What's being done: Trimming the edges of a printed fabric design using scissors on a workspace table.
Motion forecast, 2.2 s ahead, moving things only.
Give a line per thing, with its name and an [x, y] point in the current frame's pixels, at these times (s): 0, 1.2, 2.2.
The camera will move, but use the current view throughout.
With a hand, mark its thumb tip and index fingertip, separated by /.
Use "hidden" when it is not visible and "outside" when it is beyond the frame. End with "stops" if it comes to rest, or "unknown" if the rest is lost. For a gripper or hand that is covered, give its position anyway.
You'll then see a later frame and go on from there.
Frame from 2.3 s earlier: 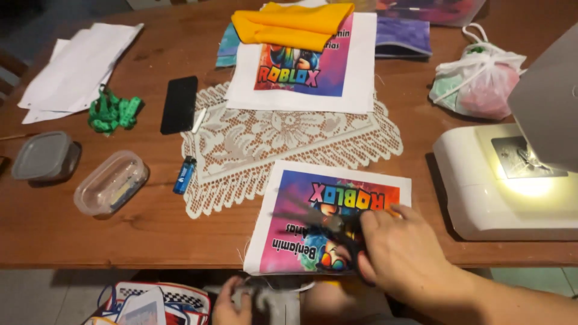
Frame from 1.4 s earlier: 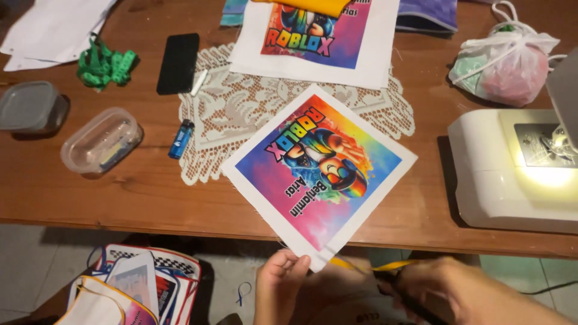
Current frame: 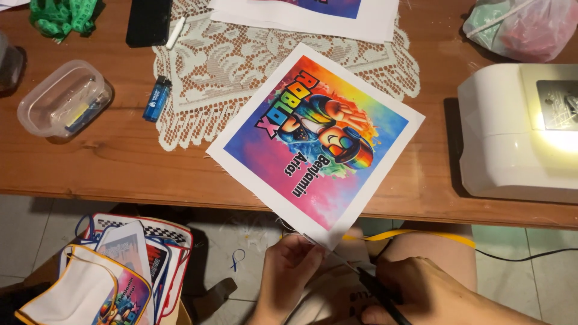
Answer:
Roblox printed fabric square: [316, 140] [319, 147] [323, 154]
left hand: [322, 249]/[322, 255] [334, 259]/[333, 261] [341, 264]/[336, 268]
right hand: [369, 312]/[397, 306] [363, 310]/[393, 300] [357, 308]/[399, 288]

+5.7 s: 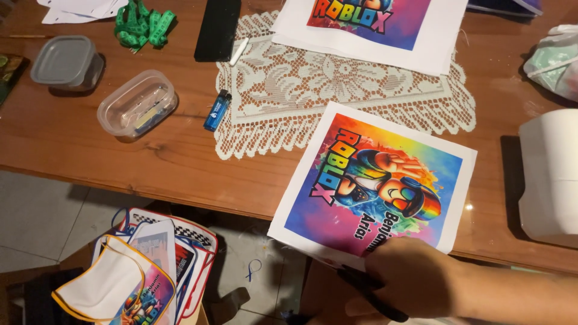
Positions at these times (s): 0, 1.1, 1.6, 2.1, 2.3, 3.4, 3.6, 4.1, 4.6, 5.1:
Roblox printed fabric square: hidden hidden hidden hidden [353, 190] [360, 162] [366, 163] [365, 163] [381, 169] [392, 189]
black-handled scissors: [345, 274] [323, 263] [311, 260] [307, 255] [367, 191] [466, 262] [476, 285] [456, 296] [477, 296] [443, 250]
right hand: [350, 311]/[391, 292] [334, 301]/[376, 282] [319, 304]/[365, 279] [347, 273]/[353, 263] [371, 222]/[404, 201] [450, 302]/[458, 298] outside/[451, 309] outside/[432, 317] outside/[468, 318] [450, 304]/[476, 264]

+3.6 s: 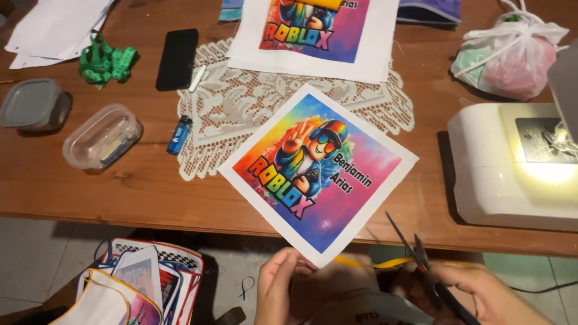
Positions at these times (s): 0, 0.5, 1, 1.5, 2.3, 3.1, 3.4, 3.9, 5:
Roblox printed fabric square: [318, 169] [318, 169] [322, 173] [330, 190] [328, 201] [331, 224] [331, 228] [333, 228] [338, 234]
black-handled scissors: [426, 271] [419, 285] [430, 282] [401, 242] [381, 246] [386, 252] [383, 255] [389, 252] [384, 256]
left hand: [294, 253]/[312, 265] [297, 252]/[293, 251] [314, 253]/[327, 242] [334, 242]/[342, 237] [345, 255]/[355, 248] [335, 253]/[333, 252] [344, 261]/[342, 259] [344, 256]/[337, 253] [352, 263]/[348, 256]
right hand: [421, 315]/[409, 297] [415, 322]/[400, 309] [429, 320]/[426, 304] [411, 293]/[431, 252] [391, 286]/[418, 253] [401, 287]/[434, 266] [428, 273]/[433, 263] [424, 279]/[443, 264] [429, 273]/[429, 260]

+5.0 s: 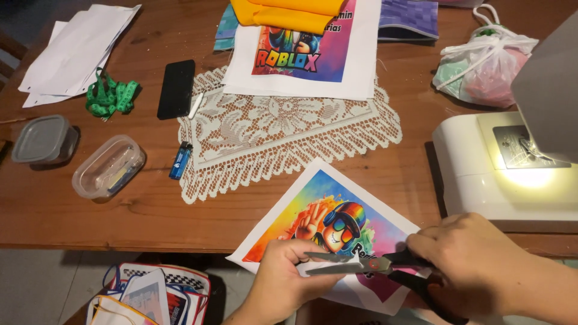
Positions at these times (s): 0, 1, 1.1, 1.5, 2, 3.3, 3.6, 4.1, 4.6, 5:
Roblox printed fabric square: [330, 246] [338, 248] [336, 245] [321, 186] [314, 189] [327, 209] [329, 212] [330, 222] [330, 233] [331, 235]
black-handled scissors: [381, 265] [424, 279] hidden hidden hidden [371, 263] [367, 264] [376, 269] [375, 273] [380, 271]
left hand: [346, 273]/[342, 267] [330, 257]/[324, 255] [332, 262]/[334, 248] [314, 206]/[293, 169] [250, 266]/[265, 221] [324, 267]/[329, 261] [332, 272]/[332, 267] [330, 278]/[328, 274] [329, 280]/[334, 273] [332, 278]/[329, 278]
right hand: [425, 279]/[424, 266] [455, 278]/[435, 296] [472, 271]/[432, 292] [451, 308]/[445, 316] [463, 314]/[481, 319] [383, 298]/[402, 260] [389, 295]/[396, 259] [391, 296]/[422, 276] [394, 309]/[419, 278] [406, 298]/[429, 281]

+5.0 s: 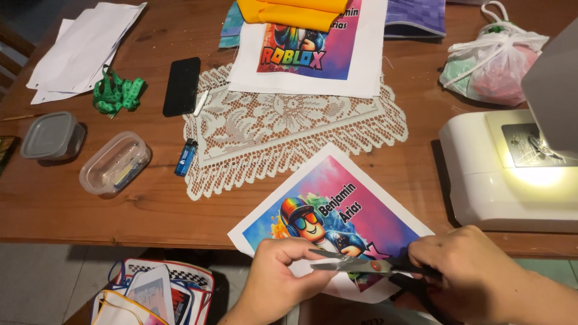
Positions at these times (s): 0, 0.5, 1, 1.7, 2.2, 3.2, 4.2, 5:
Roblox printed fabric square: [332, 229] [333, 237] [332, 240] [337, 220] [312, 184] [325, 196] [328, 213] [329, 226]
black-handled scissors: [381, 266] [378, 266] [380, 265] [446, 312] [445, 280] [376, 257] [372, 261] [379, 262]
left hand: [332, 271]/[330, 271] [342, 274]/[333, 273] [347, 277]/[331, 278] [323, 244]/[332, 210] [285, 283]/[289, 218] [326, 259]/[326, 251] [332, 270]/[333, 264] [336, 269]/[336, 265]
right hand: [406, 293]/[430, 276] [433, 283]/[429, 270] [430, 279]/[430, 266] [458, 311]/outside [461, 306]/[471, 297] [391, 288]/[413, 254] [390, 285]/[421, 266] [395, 289]/[430, 270]

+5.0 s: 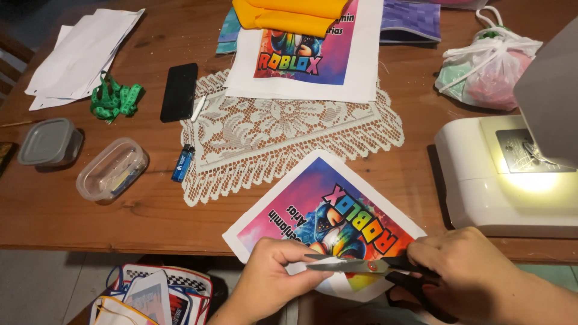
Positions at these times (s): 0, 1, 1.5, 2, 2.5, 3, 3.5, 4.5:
Roblox printed fabric square: [327, 230] [327, 238] [327, 239] [330, 225] [314, 189] [321, 192] [324, 205] [331, 219]
black-handled scissors: [377, 265] [373, 271] [371, 266] [382, 266] [394, 266] [407, 266] [370, 247] [373, 258]
left hand: [334, 273]/[334, 270] [341, 279]/[336, 276] [345, 277]/[331, 285] [326, 256]/[337, 223] [290, 293]/[290, 213] [296, 254]/[302, 247] [319, 256]/[329, 250] [330, 264]/[340, 260]
right hand: [394, 293]/[429, 274] [391, 295]/[422, 271] [420, 279]/[423, 266] [470, 286]/[482, 314] [451, 318]/[474, 319] [418, 295]/[448, 274] [384, 277]/[412, 249] [392, 283]/[422, 265]

